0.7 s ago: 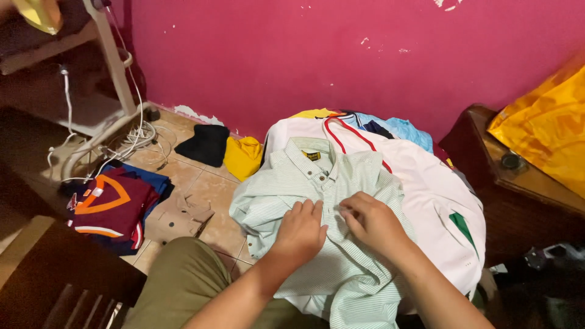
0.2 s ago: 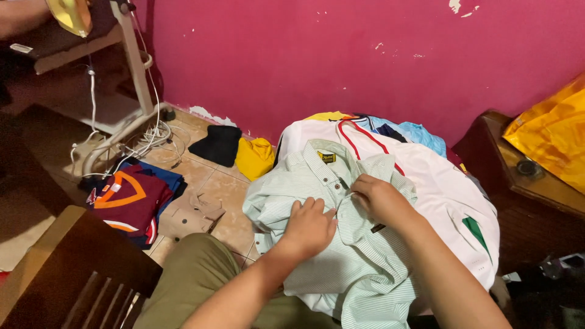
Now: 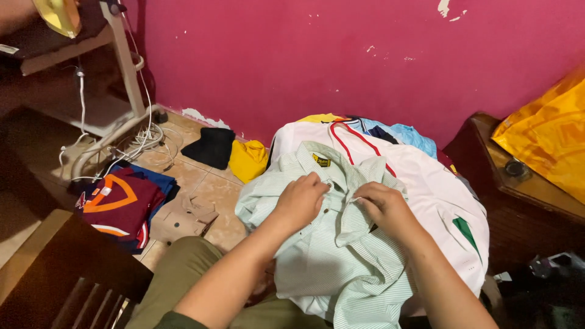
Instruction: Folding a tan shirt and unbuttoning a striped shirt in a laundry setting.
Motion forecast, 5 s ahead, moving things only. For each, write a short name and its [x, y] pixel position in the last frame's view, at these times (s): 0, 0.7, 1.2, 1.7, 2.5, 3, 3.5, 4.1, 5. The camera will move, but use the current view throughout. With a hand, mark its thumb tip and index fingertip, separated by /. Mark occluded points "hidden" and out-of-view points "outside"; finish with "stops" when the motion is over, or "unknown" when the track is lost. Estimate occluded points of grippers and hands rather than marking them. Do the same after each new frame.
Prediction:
pale green striped shirt: [331, 227] [338, 230] [335, 239] [334, 241] [331, 242] [332, 239] [333, 238] [336, 237] [337, 243]
left hand: [323, 200]/[327, 193] [329, 186]/[329, 184] [341, 205]/[343, 202] [334, 211]/[336, 209] [323, 229]/[328, 218] [321, 222]/[325, 223] [328, 220]/[332, 220] [330, 226]/[333, 221] [298, 223]/[304, 217]
right hand: [356, 200]/[351, 198] [344, 210]/[342, 208] [339, 213]/[339, 211] [335, 216]/[335, 216] [329, 222]/[331, 216] [329, 224]/[327, 221] [335, 222]/[335, 224] [338, 222]/[337, 224] [343, 237]/[344, 236]

